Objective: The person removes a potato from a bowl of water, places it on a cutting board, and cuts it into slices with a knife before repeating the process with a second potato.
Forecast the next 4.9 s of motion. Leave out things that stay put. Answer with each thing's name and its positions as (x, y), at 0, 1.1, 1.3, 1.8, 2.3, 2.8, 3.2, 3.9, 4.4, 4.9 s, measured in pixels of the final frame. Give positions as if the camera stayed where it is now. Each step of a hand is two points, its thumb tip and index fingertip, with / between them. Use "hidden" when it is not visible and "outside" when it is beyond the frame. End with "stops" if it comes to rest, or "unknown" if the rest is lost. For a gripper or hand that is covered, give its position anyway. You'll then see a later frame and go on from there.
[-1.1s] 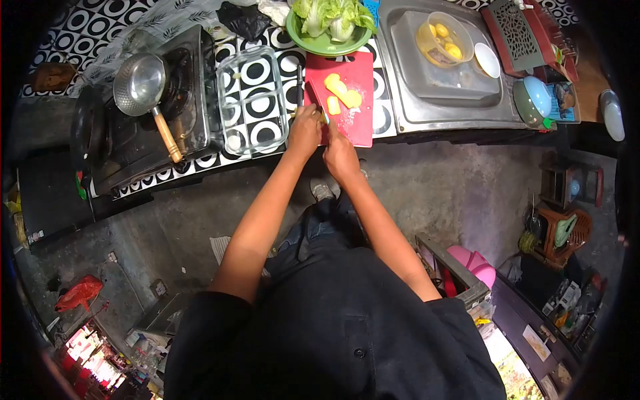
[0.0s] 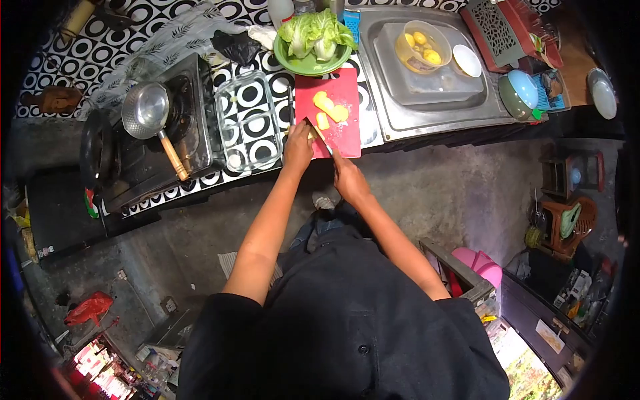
kitchen knife: (323, 141) (320, 140) (319, 142) (319, 141) (321, 143) (321, 143) (320, 142) (320, 142) (320, 141) (313, 133)
right hand: (338, 168)/(336, 148) (330, 162)/(330, 145) (329, 164)/(328, 147) (330, 164)/(328, 147) (334, 163)/(332, 147) (333, 162)/(330, 147) (332, 163)/(330, 147) (334, 165)/(330, 146) (333, 164)/(331, 146) (327, 155)/(323, 135)

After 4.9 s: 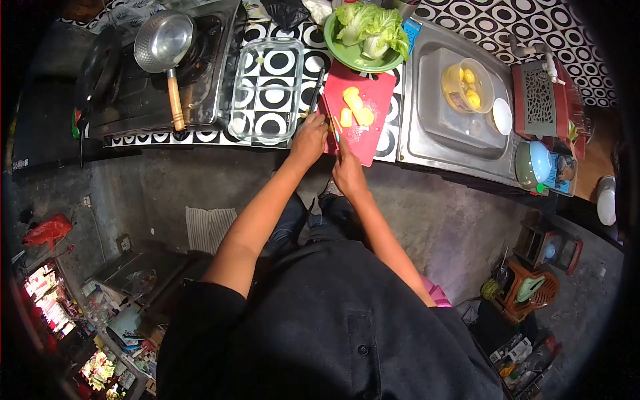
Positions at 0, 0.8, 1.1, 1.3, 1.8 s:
right hand: (339, 155)/(341, 133) (340, 161)/(344, 143) (345, 162)/(348, 144) (344, 159)/(349, 142) (340, 156)/(343, 138)

